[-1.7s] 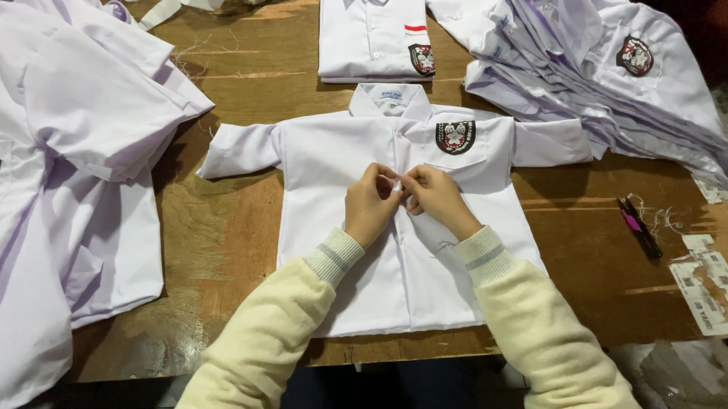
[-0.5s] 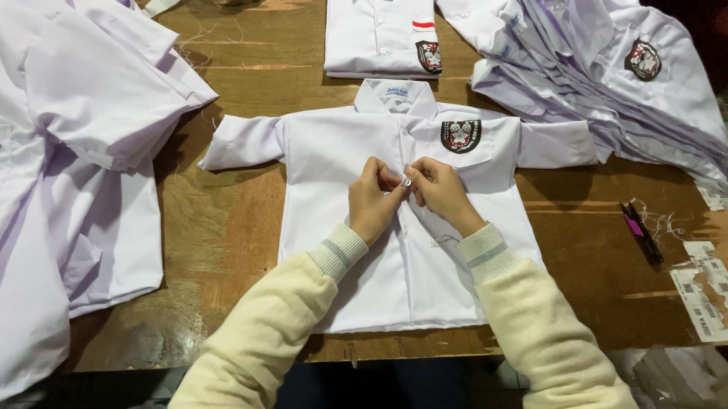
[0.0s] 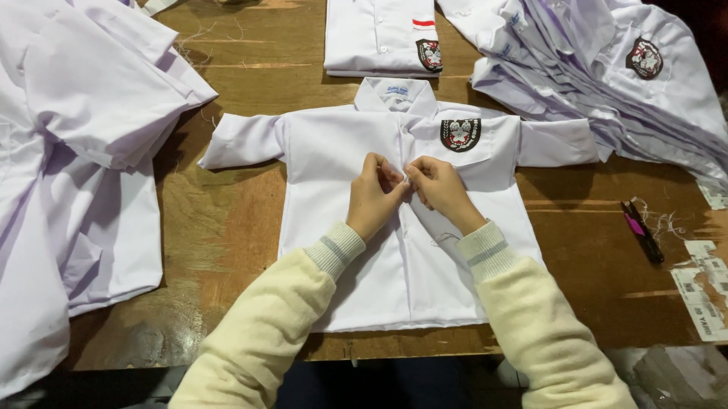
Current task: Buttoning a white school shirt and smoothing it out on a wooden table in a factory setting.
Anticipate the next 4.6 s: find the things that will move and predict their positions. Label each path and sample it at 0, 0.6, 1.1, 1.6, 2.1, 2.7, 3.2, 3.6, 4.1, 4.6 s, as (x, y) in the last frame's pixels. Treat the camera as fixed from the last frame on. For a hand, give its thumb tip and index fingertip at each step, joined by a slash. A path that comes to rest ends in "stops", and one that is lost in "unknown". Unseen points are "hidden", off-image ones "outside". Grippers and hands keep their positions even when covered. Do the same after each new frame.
left hand: (408, 185)/(389, 173) (402, 182)/(385, 171) (397, 178)/(374, 166) (400, 176)/(378, 160) (396, 180)/(376, 161) (398, 182)/(383, 159) (396, 182)/(391, 166) (400, 179)/(394, 172) (395, 178)/(378, 162) (400, 180)/(394, 162)
right hand: (408, 168)/(406, 176) (410, 175)/(410, 181) (412, 175)/(411, 179) (404, 182)/(410, 182) (401, 186)/(408, 185) (407, 182)/(410, 182) (407, 182)/(408, 182) (407, 182)/(409, 183) (410, 178)/(410, 179) (409, 176)/(407, 174)

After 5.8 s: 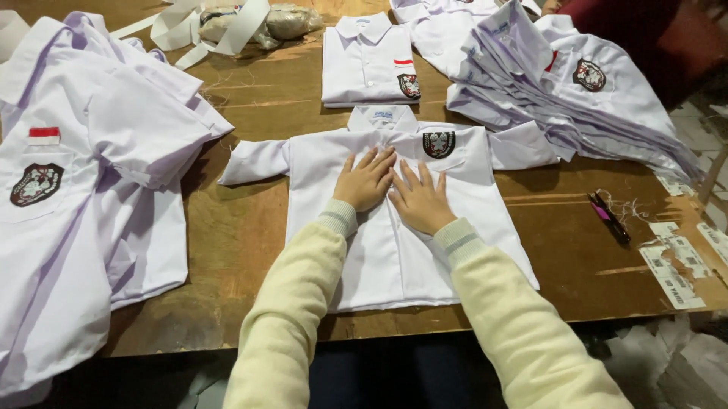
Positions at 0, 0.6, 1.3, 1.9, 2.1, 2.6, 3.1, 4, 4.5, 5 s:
left hand: (392, 174)/(397, 156) (394, 174)/(392, 148) (387, 163)/(390, 143) (375, 158)/(373, 135) (371, 197)/(372, 181) (379, 228)/(376, 225) (392, 236)/(386, 234) (393, 229)/(388, 231) stops
right hand: (390, 192)/(390, 173) (386, 238)/(386, 211) (388, 270)/(389, 240) (399, 301)/(402, 286) (403, 264)/(402, 257) (395, 237)/(404, 238) (402, 234)/(405, 235) (398, 233)/(403, 233) (399, 234)/(398, 228) (402, 234)/(398, 226)

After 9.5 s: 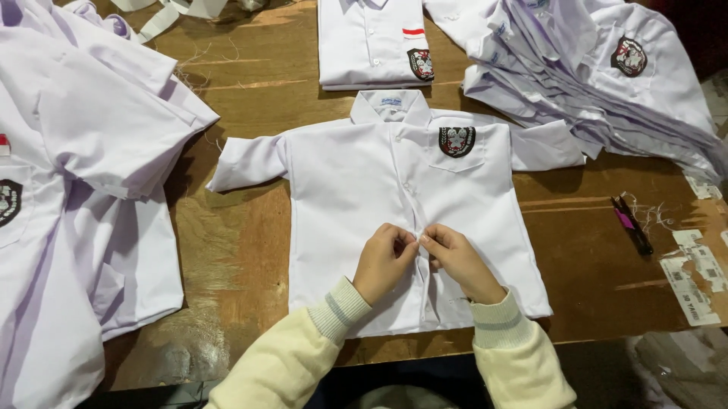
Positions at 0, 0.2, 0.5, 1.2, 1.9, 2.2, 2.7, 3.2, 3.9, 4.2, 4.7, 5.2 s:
right hand: (420, 237)/(417, 243) (417, 241)/(418, 244) (422, 239)/(419, 243) (416, 244)/(421, 244) (414, 237)/(416, 238) (416, 239)/(416, 238) (424, 243)/(414, 237) (409, 244)/(414, 237) stops

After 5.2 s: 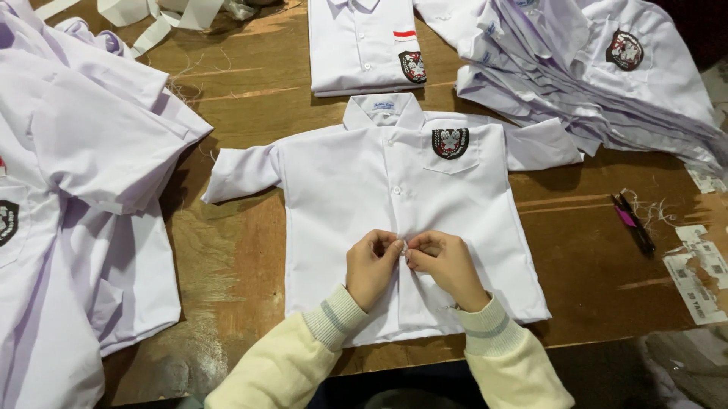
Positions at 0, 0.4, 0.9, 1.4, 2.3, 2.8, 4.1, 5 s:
right hand: (404, 254)/(409, 248) (404, 247)/(406, 246) (408, 242)/(414, 245) (407, 237)/(409, 240) (406, 243)/(407, 245) (408, 241)/(407, 244) (414, 242)/(415, 245) (409, 247)/(410, 250)

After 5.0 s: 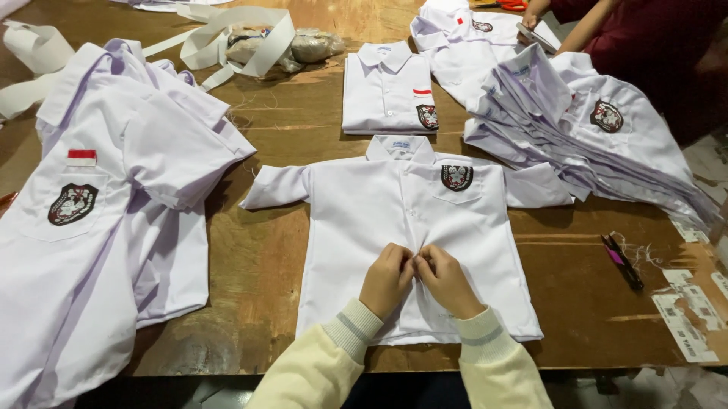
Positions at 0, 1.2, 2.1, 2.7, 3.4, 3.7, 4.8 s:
white school shirt with pocket badge: (413, 234) (412, 235) (412, 234) (412, 234) (413, 235) (411, 237) (417, 249)
left hand: (408, 260)/(409, 257) (412, 262)/(412, 260) (412, 263)/(408, 265) (413, 264)/(412, 263) (409, 266)/(406, 251) (349, 286)/(335, 285) (411, 347)/(406, 351)
right hand: (418, 258)/(418, 263) (420, 262)/(424, 267) (418, 263)/(421, 268) (415, 266)/(418, 269) (422, 256)/(422, 258) (500, 293)/(520, 278) (469, 309)/(470, 305)

